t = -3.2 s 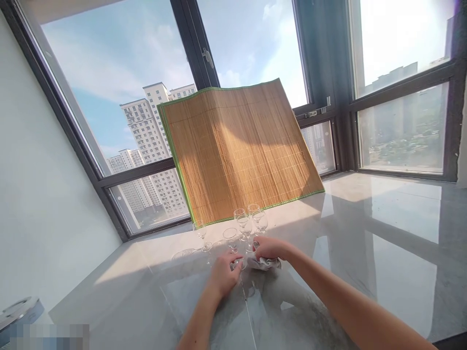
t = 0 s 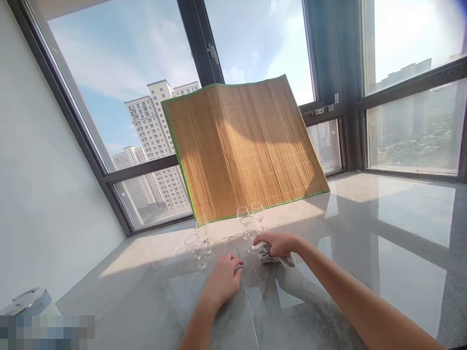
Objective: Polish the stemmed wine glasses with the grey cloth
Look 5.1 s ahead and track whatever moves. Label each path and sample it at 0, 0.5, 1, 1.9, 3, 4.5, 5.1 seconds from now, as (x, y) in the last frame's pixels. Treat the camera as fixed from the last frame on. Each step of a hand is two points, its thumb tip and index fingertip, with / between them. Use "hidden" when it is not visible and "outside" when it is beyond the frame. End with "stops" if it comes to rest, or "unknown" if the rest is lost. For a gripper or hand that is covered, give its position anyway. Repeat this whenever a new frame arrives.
grey cloth: (271, 254) (263, 257) (263, 249) (256, 246) (246, 255) (261, 246) (261, 248)
clear stemmed wine glass: (250, 232) (237, 233) (223, 232) (212, 231) (210, 226) stops
clear stemmed wine glass: (244, 218) (244, 218) (244, 218) (242, 220) (233, 230) (208, 236) (207, 236)
left hand: (241, 268)/(246, 265) (245, 267)/(251, 250) (235, 258)/(231, 246) (230, 254)/(221, 246) (223, 259)/(222, 248) (225, 260)/(227, 247) (225, 260)/(223, 250)
right hand: (277, 257)/(254, 247) (270, 260)/(250, 254) (267, 250)/(250, 238) (259, 247)/(243, 234) (250, 255)/(235, 243) (261, 239)/(257, 226) (261, 239)/(254, 229)

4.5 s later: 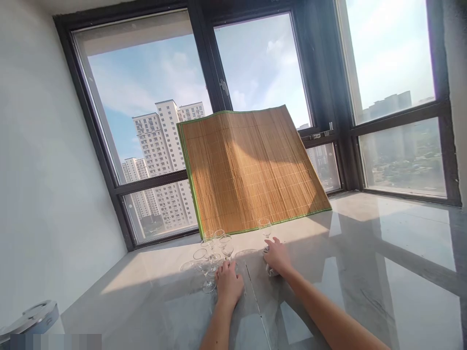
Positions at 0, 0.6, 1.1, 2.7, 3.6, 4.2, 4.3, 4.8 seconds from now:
grey cloth: (270, 262) (270, 265) (270, 267) hidden (247, 244) (251, 239) (255, 236) (258, 258)
left hand: (235, 276)/(236, 263) (235, 276)/(232, 266) (234, 275)/(229, 266) (233, 268)/(241, 270) (238, 271)/(242, 279) (236, 272)/(239, 278) (232, 274)/(234, 279) (223, 264)/(220, 258)

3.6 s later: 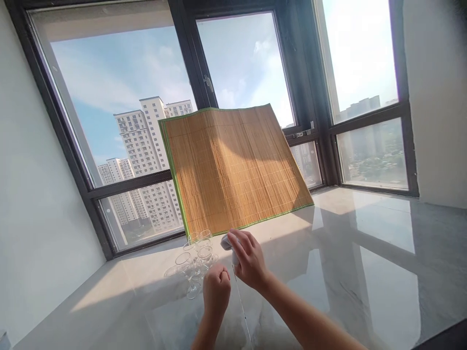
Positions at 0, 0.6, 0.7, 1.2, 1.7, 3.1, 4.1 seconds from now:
grey cloth: (229, 246) (233, 241) (238, 237) (244, 257) (256, 267) (233, 258) (242, 246)
clear stemmed wine glass: hidden hidden hidden hidden hidden (220, 253) (231, 256)
left hand: (222, 274)/(226, 282) (221, 275)/(223, 281) (216, 277)/(218, 282) (206, 268)/(203, 262) (211, 268)/(198, 259) (220, 265)/(215, 257) (224, 271)/(227, 269)
right hand: (237, 252)/(227, 234) (240, 248)/(235, 227) (243, 245)/(240, 220) (250, 254)/(242, 230) (247, 278)/(235, 249) (238, 262)/(234, 238) (248, 251)/(242, 234)

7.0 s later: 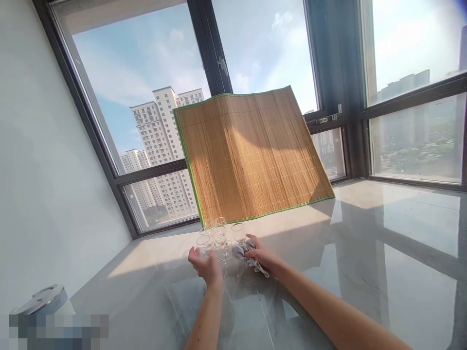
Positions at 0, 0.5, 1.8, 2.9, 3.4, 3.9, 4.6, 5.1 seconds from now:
grey cloth: (247, 254) (251, 245) (257, 234) (256, 236) (254, 244) (253, 240) (253, 236) (253, 236)
clear stemmed wine glass: (205, 247) (209, 244) (232, 240) (242, 243) (246, 248) (245, 247) (234, 241) (235, 242)
clear stemmed wine glass: (239, 234) (246, 229) (268, 220) stops
left hand: (210, 250)/(194, 248) (217, 251)/(210, 246) (235, 250)/(229, 242) (237, 256)/(238, 248) (234, 260)/(238, 252) (238, 256)/(240, 251) (240, 258)/(240, 250) (244, 263)/(241, 259)
right hand: (245, 255)/(245, 236) (251, 248)/(253, 232) (256, 233)/(263, 219) (264, 243)/(254, 226) (257, 247)/(250, 232) (255, 238)/(255, 224) stops

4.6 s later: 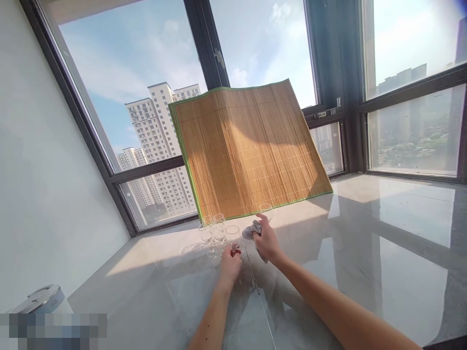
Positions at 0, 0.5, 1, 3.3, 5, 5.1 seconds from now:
grey cloth: (252, 231) (252, 231) (249, 250) (257, 230) (272, 227) (271, 226)
clear stemmed wine glass: (233, 237) (234, 238) (233, 236) (260, 217) (273, 219) (272, 219)
left hand: (239, 253)/(240, 246) (243, 259)/(240, 255) (236, 258)/(238, 253) (223, 247)/(217, 242) stops
right hand: (257, 233)/(256, 217) (257, 235)/(254, 217) (253, 250)/(246, 232) (259, 228)/(266, 221) (273, 229)/(287, 217) (274, 228)/(287, 216)

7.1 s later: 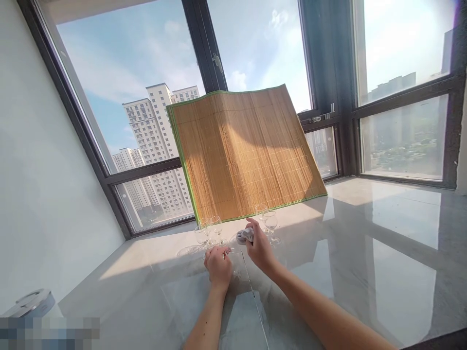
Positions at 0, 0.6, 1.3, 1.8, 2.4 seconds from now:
left hand: (225, 255)/(231, 251) (225, 253)/(229, 250) (230, 253)/(233, 254) (230, 259)/(233, 259) (233, 255)/(235, 262)

